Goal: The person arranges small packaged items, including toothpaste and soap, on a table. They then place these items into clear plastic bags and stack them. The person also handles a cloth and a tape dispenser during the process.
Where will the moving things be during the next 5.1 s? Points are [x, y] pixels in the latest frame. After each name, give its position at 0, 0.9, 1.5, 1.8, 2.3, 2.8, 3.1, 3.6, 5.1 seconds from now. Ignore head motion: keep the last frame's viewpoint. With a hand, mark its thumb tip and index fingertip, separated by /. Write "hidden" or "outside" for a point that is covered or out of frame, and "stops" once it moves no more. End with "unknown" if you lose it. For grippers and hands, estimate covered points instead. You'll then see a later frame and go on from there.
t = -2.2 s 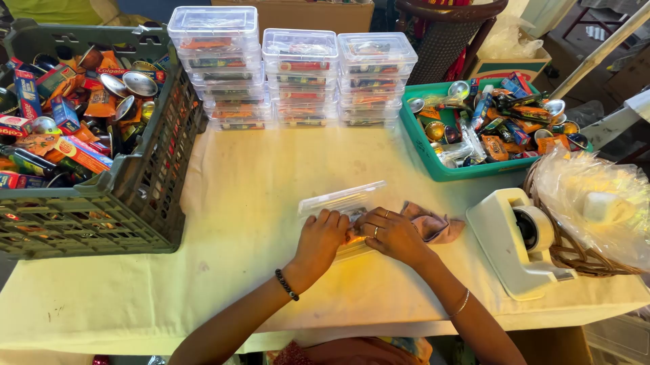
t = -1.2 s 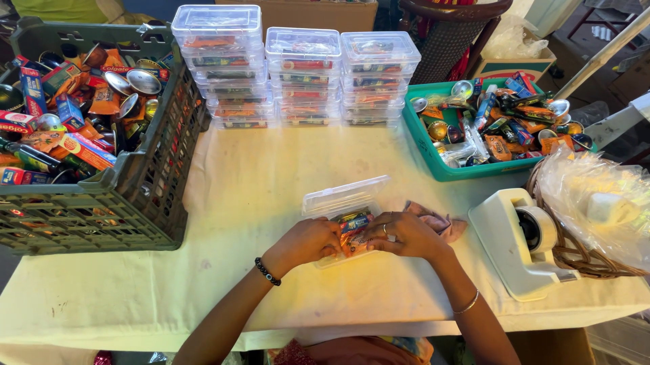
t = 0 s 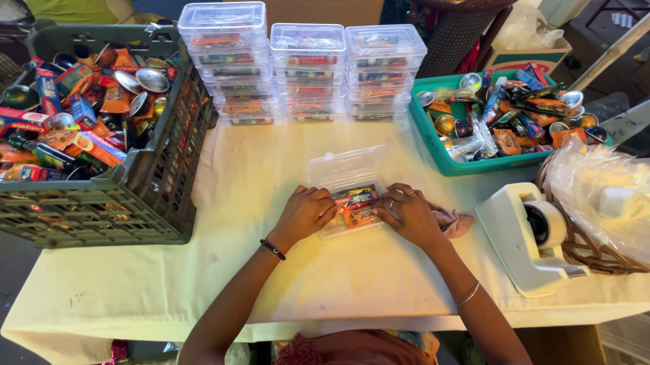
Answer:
left hand: [335, 210]/[332, 210] [304, 174]/[314, 188] [316, 197]/[314, 191] [318, 195]/[322, 184] [339, 243]/[342, 194] [345, 244]/[347, 198] [346, 242]/[348, 198] [347, 243]/[348, 198] [342, 234]/[349, 197]
right hand: [376, 214]/[378, 208] [402, 180]/[387, 170] [390, 192]/[382, 180] [383, 202]/[378, 182] [383, 203]/[376, 185] [383, 203]/[376, 184] [382, 206]/[376, 185] [374, 239]/[367, 190] [375, 233]/[368, 191]

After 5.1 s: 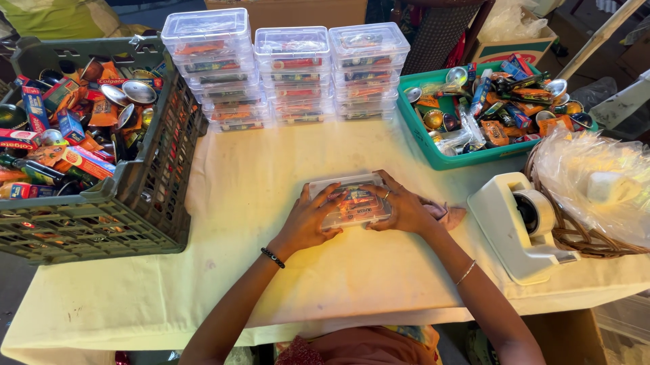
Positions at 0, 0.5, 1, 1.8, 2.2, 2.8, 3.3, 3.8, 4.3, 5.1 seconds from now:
clear plastic box with hinged lid: [349, 201] [347, 187] [330, 113] [278, 31] [272, 19] stops
white toothbrush in clear wrapper: hidden hidden hidden hidden hidden hidden [467, 117] [463, 116] [460, 128] [457, 125]
left hand: [339, 233]/[343, 195] [335, 213]/[335, 188] [332, 201]/[312, 177] [333, 207]/[325, 181] [331, 206]/[324, 180] [306, 184]/[310, 167] [261, 136]/[264, 127] [321, 214]/[324, 210] stops
right hand: [371, 230]/[362, 188] [366, 217]/[365, 180] [361, 142]/[364, 115] [325, 51]/[335, 31] [327, 47]/[329, 26] [315, 138]/[314, 103] [394, 138]/[397, 124] [420, 130]/[437, 113] [424, 137]/[436, 140] [424, 132]/[431, 127]

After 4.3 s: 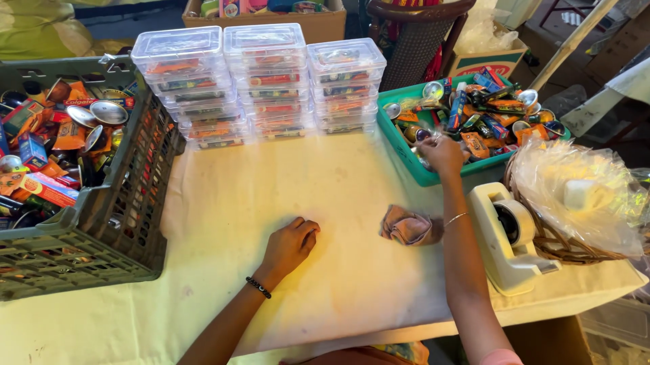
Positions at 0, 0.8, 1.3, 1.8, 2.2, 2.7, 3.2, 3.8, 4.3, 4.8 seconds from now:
small dark green bottle: hidden hidden hidden hidden hidden hidden hidden hidden [378, 154] [307, 209]
white toothbrush in clear wrapper: [447, 140] [443, 136] hidden hidden hidden [438, 137] [438, 137] [438, 137] [376, 211] [353, 227]
left hand: [313, 235]/[315, 231] [313, 233]/[316, 229] [315, 234]/[317, 230] [315, 231]/[318, 227] [317, 230]/[319, 225] [318, 234]/[320, 228] [317, 232]/[319, 226] [319, 233]/[321, 228] [309, 223]/[314, 207] [296, 205]/[300, 200]
right hand: [413, 150]/[424, 152] [412, 144]/[419, 139] [408, 140]/[418, 125] [441, 115]/[463, 102] [409, 124]/[423, 123] [459, 126]/[461, 121] [461, 100]/[465, 99] [475, 109]/[481, 114] [380, 124]/[379, 122] [325, 199]/[324, 187]

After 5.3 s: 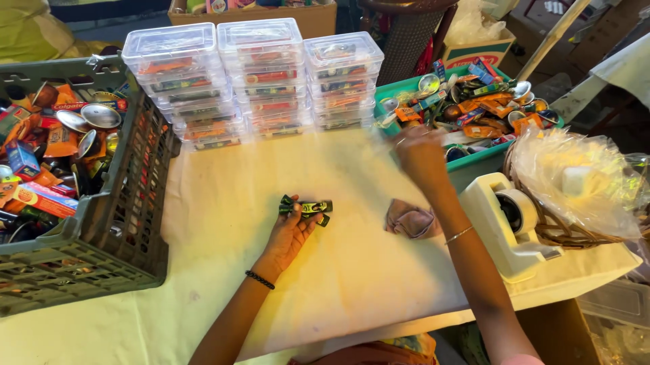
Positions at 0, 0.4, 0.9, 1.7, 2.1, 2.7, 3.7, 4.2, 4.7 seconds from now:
small dark green bottle: [308, 207] [311, 194] [266, 169] stops
small dark green bottle: [305, 215] [303, 210] [331, 190] stops
orange soap packet: hidden hidden hidden hidden hidden hidden [377, 115] [359, 136] [357, 138]
orange soap packet: hidden hidden hidden hidden hidden hidden [382, 109] [355, 115] [320, 145]
white toothbrush in clear wrapper: [406, 140] [468, 143] [493, 120] stops
left hand: [295, 205]/[299, 199] [290, 202]/[285, 191] [313, 175]/[299, 147] [416, 118]/[426, 105] [479, 120]/[474, 121] [483, 135]/[493, 136] [366, 113]/[383, 107] [350, 123]/[360, 101] [386, 87]/[384, 90]
right hand: [396, 153]/[385, 142] [427, 147]/[427, 141] [433, 149]/[431, 142] [432, 153]/[432, 150] [430, 158]/[432, 157] [431, 155]/[438, 153] [424, 156]/[427, 153] stops

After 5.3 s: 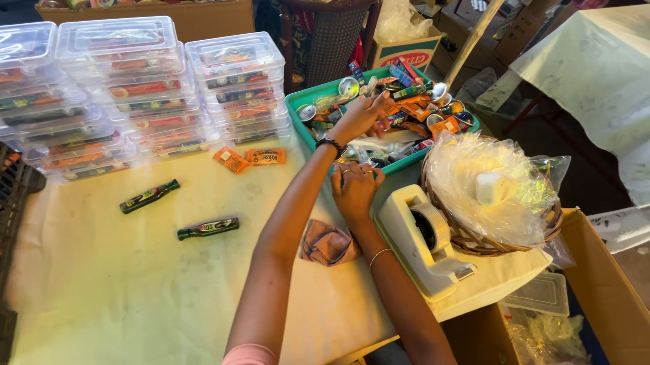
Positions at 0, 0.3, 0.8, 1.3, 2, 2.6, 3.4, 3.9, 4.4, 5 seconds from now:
orange soap packet: [231, 159] [231, 159] [231, 159] [231, 159] [231, 159] [231, 159] [231, 159] [231, 159] [190, 189] [117, 209]
small red and blue Colgate toothpaste box: hidden hidden hidden [367, 112] [374, 116] [286, 161] [115, 217] stops
small red and blue Colgate toothpaste box: hidden hidden hidden [367, 120] [373, 126] [299, 161] [252, 182] [303, 160] [254, 188] [185, 214]
left hand: [386, 95]/[390, 106] [390, 129]/[382, 117] [349, 118]/[347, 105] [348, 121]/[348, 114] [352, 124]/[355, 117] [285, 179]/[277, 168] [247, 200]/[240, 188] [300, 178]/[291, 159] [246, 194]/[239, 182] [165, 229]/[149, 217]
right hand: [336, 168]/[338, 166] [333, 175]/[340, 169] [335, 168]/[338, 164] [335, 166]/[336, 163] [334, 168]/[335, 165] [330, 173]/[333, 168] [325, 192]/[331, 179] [328, 191]/[334, 179] [330, 192]/[335, 179] [320, 215]/[333, 182]

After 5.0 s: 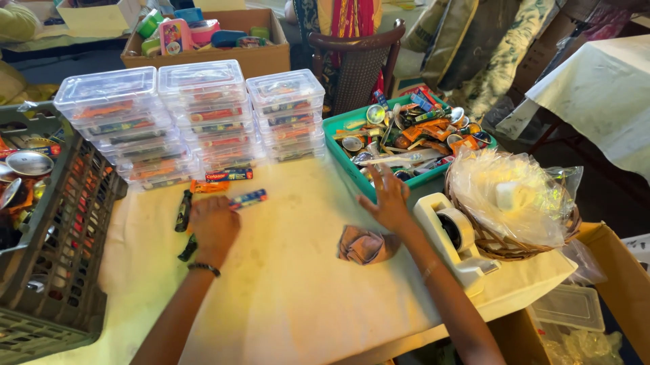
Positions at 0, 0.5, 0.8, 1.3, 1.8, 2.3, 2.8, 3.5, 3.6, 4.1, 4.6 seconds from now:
crumpled pinkish-brown cloth: [366, 245] [352, 233] [291, 226] [303, 216] [290, 220] [287, 216] [288, 214] [288, 217] [288, 216] [291, 224] [293, 217]
small red and blue Colgate toothpaste box: [247, 200] [307, 228] [313, 217] [295, 231] [300, 224] [284, 232] [288, 235] [284, 227] [288, 224] [291, 232] [287, 232]
left hand: [231, 211]/[220, 201] [297, 246]/[290, 232] [290, 245]/[278, 221] [293, 242]/[268, 212] [292, 243]/[266, 211] [281, 234]/[268, 219] [290, 234]/[279, 223] [284, 228]/[274, 223] [288, 235]/[277, 224] [288, 237]/[285, 222] [289, 239]/[280, 227]
right hand: [359, 199]/[369, 171] [358, 239]/[353, 229] [282, 248]/[276, 237] [303, 229]/[297, 221] [294, 234]/[286, 226] [289, 245]/[280, 224] [295, 240]/[283, 220] [295, 237]/[285, 218] [299, 234]/[287, 212] [301, 239]/[288, 219] [296, 244]/[285, 230]

